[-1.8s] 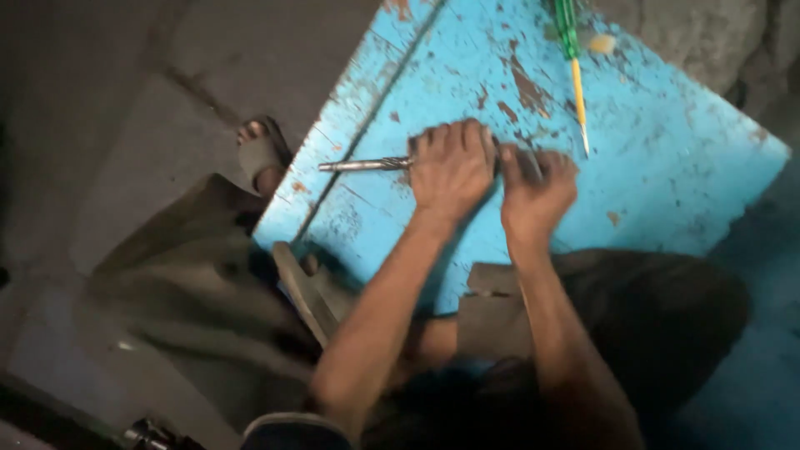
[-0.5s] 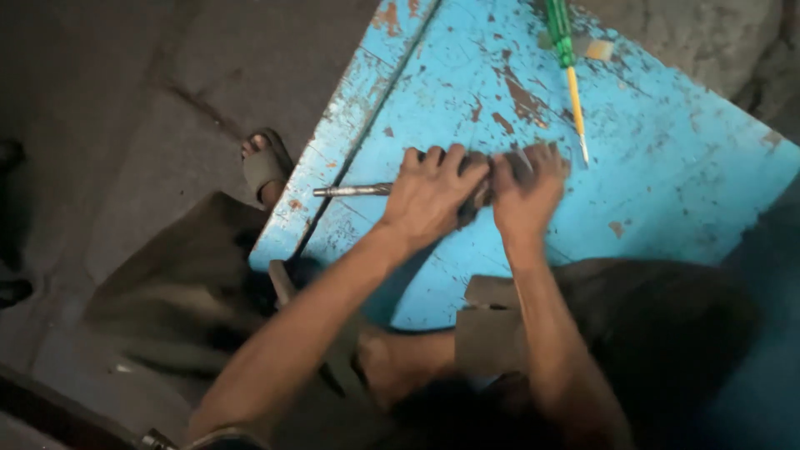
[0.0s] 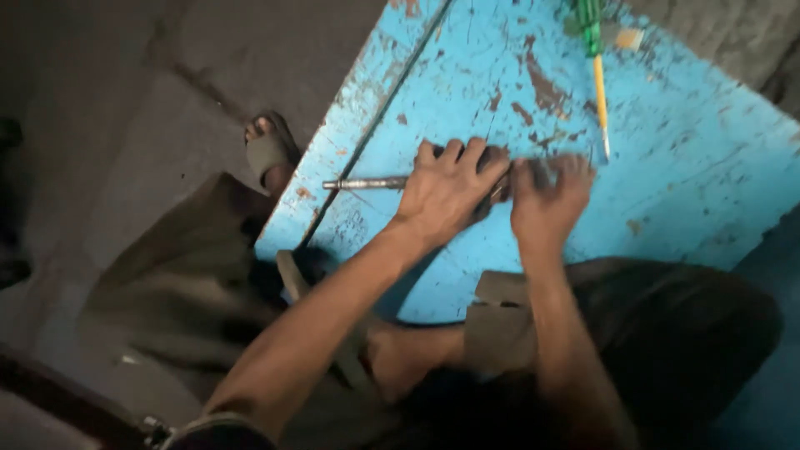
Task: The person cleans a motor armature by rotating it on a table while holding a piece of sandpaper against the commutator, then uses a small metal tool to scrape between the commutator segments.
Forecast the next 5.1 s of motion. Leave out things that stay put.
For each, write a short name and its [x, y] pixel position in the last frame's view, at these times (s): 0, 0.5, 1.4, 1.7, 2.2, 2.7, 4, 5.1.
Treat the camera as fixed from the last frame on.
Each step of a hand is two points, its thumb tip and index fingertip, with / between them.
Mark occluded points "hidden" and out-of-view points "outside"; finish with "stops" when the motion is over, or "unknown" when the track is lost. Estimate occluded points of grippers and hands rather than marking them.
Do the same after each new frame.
metal motor armature: [452, 180] [454, 178] [450, 187] [456, 183] [457, 177] [457, 186] [452, 197] [452, 189]
small dark piece of sandpaper: [539, 174] [538, 156] [536, 197] [533, 205] [545, 161] [545, 188] [541, 182] [536, 189]
left hand: [479, 198]/[494, 163] [481, 194]/[498, 166] [485, 194]/[498, 167] [483, 194]/[501, 161] [481, 201]/[497, 168] [481, 200]/[498, 165] [487, 216]/[496, 167] [486, 200]/[492, 170]
right hand: [514, 158]/[536, 167] [522, 149]/[545, 152] [516, 170]/[538, 185] [519, 175]/[536, 185] [523, 165]/[544, 177] [526, 163]/[541, 175] [522, 178]/[537, 186] [513, 178]/[534, 182]

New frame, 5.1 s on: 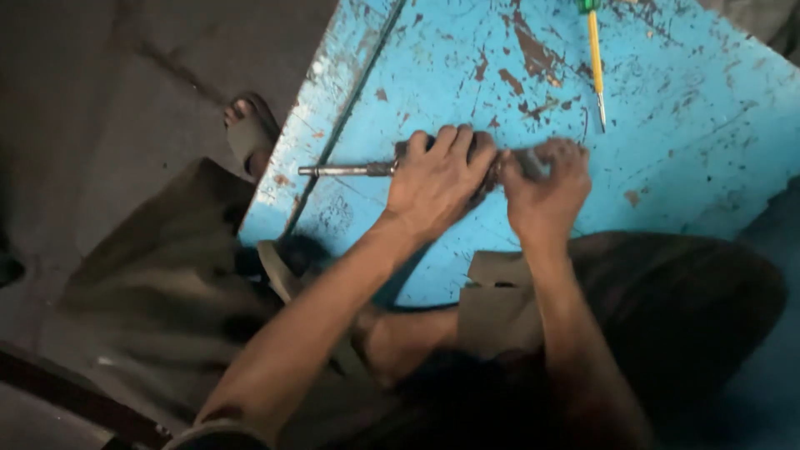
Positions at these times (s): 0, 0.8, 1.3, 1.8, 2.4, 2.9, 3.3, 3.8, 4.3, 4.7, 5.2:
metal motor armature: [440, 169] [444, 173] [449, 175] [447, 180] [448, 179] [440, 175] [438, 157] [440, 188] [443, 189] [446, 200] [442, 201]
small dark piece of sandpaper: [528, 164] [528, 142] [538, 177] [537, 168] [532, 200] [560, 207] [547, 199] [532, 195] [535, 162] [535, 189] [530, 203]
left hand: [476, 178]/[481, 147] [478, 183]/[488, 156] [477, 185]/[490, 154] [476, 193]/[487, 163] [475, 189]/[488, 160] [483, 199]/[486, 156] [486, 189]/[483, 130] [465, 206]/[477, 167] [484, 197]/[482, 173] [481, 206]/[485, 181] [480, 201]/[482, 180]
right hand: [504, 154]/[525, 156] [512, 149]/[533, 156] [511, 159]/[532, 170] [510, 164]/[532, 172] [511, 170]/[533, 179] [526, 193]/[542, 200] [554, 178]/[556, 185] [523, 177]/[531, 181] [516, 168]/[531, 168] [514, 178]/[530, 181] [512, 189]/[532, 191]

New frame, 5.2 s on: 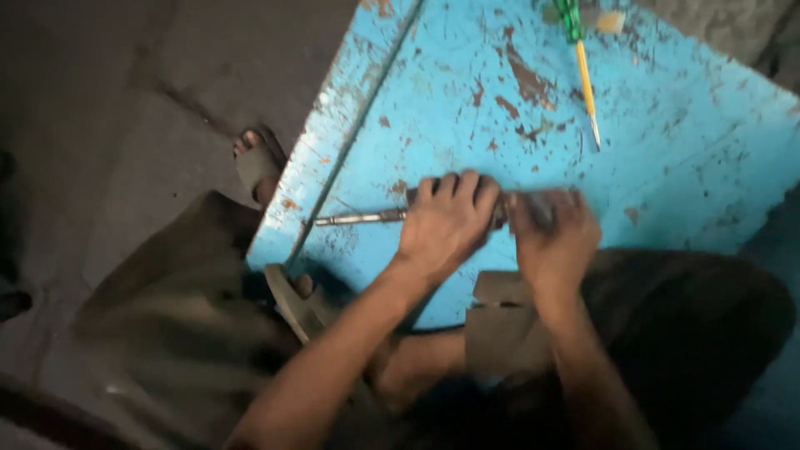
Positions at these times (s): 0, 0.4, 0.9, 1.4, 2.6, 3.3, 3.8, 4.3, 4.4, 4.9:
metal motor armature: [448, 210] [460, 205] [443, 201] [445, 213] [449, 208] [449, 204] [458, 203] [455, 202] [457, 207] [461, 185]
small dark piece of sandpaper: [535, 211] [552, 203] [482, 231] [474, 228] [478, 201] [473, 214] [475, 235] [471, 225] [473, 244] [467, 181]
left hand: [485, 210]/[487, 190] [472, 250]/[501, 179] [435, 119]/[375, 88] [422, 98]/[443, 123] [427, 94]/[449, 122] [427, 95]/[450, 122] [433, 85]/[453, 108] [438, 97]/[457, 121] [433, 84]/[453, 111] [452, 102]/[464, 130]
right hand: [516, 198]/[536, 199] [539, 198]/[544, 196] [462, 226]/[476, 222] [456, 215]/[478, 217] [463, 211]/[484, 221] [458, 215]/[483, 214] [450, 218]/[474, 207] [455, 213]/[484, 212] [453, 216]/[478, 218] [450, 191]/[478, 195]

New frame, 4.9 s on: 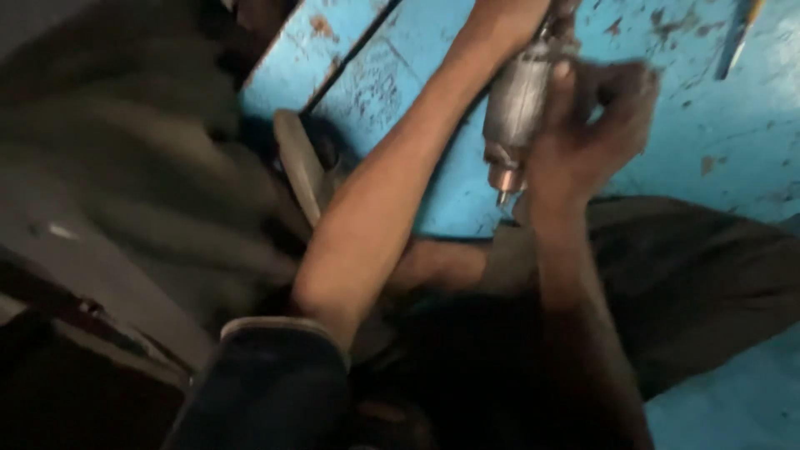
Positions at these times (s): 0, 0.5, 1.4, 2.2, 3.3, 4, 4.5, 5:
metal motor armature: [525, 100] [518, 127] hidden [527, 111] hidden [507, 87] [515, 119] [523, 70]
small dark piece of sandpaper: [576, 87] [539, 161] [550, 124] [546, 149] [560, 82] [539, 127] [525, 157] [554, 54]
left hand: outside/[560, 30] outside/[563, 5] unknown
right hand: [550, 94]/[579, 110] [528, 126]/[558, 129] [533, 117]/[562, 114] [532, 121]/[569, 117] [531, 101]/[563, 94] unknown

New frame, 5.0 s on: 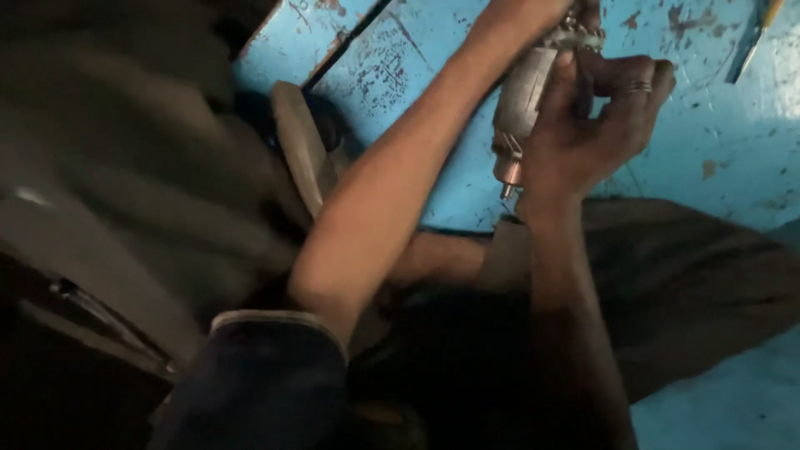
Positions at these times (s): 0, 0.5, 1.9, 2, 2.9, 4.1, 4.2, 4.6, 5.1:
metal motor armature: [538, 94] [542, 131] [534, 101] [535, 102] [541, 100] [545, 92] [544, 99] [547, 96] [534, 93]
small dark piece of sandpaper: [580, 77] [554, 164] [577, 109] [569, 135] [590, 106] [583, 121] [567, 144] [583, 136] [583, 106]
left hand: outside/[582, 31] outside/[600, 14] outside outside outside outside outside outside outside
right hand: [546, 97]/[571, 112] [547, 123]/[569, 134] [558, 100]/[576, 114] [557, 109]/[574, 123] [563, 95]/[583, 117] [575, 95]/[594, 112] [565, 106]/[583, 125] [572, 98]/[593, 110] [568, 91]/[584, 108]

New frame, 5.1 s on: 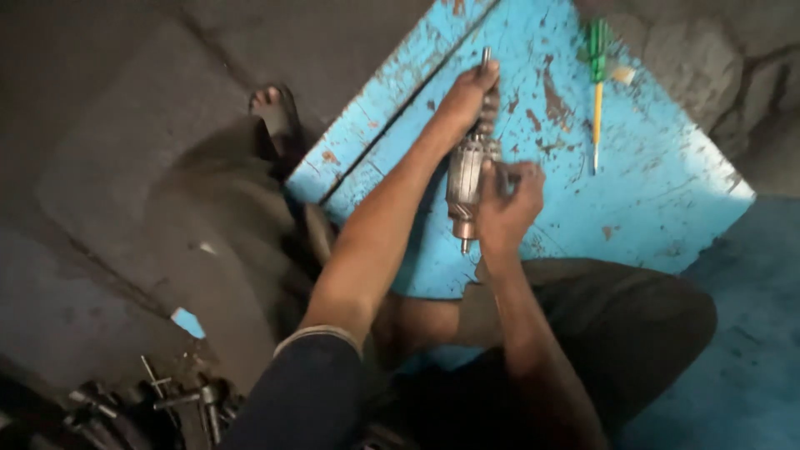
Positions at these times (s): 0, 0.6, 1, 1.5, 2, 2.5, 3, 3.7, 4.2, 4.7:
small dark piece of sandpaper: [500, 179] [496, 181] [498, 171] [500, 184] [496, 202] [505, 173] [499, 200] [504, 182] [561, 218] [569, 233]
left hand: [498, 61]/[493, 89] [492, 64]/[489, 90] [495, 70]/[491, 95] [498, 63]/[494, 90] [500, 63]/[494, 88] [505, 72]/[498, 97] [509, 63]/[504, 86] [512, 70]/[510, 90] [511, 66]/[500, 80] [508, 87]/[504, 100]
right hand: [487, 170]/[501, 180] [482, 170]/[497, 179] [484, 169]/[498, 180] [485, 168]/[498, 179] [484, 180]/[498, 192] [489, 173]/[503, 183] [486, 181]/[501, 191] [493, 167]/[504, 171] [577, 199]/[565, 198] [584, 216]/[571, 201]

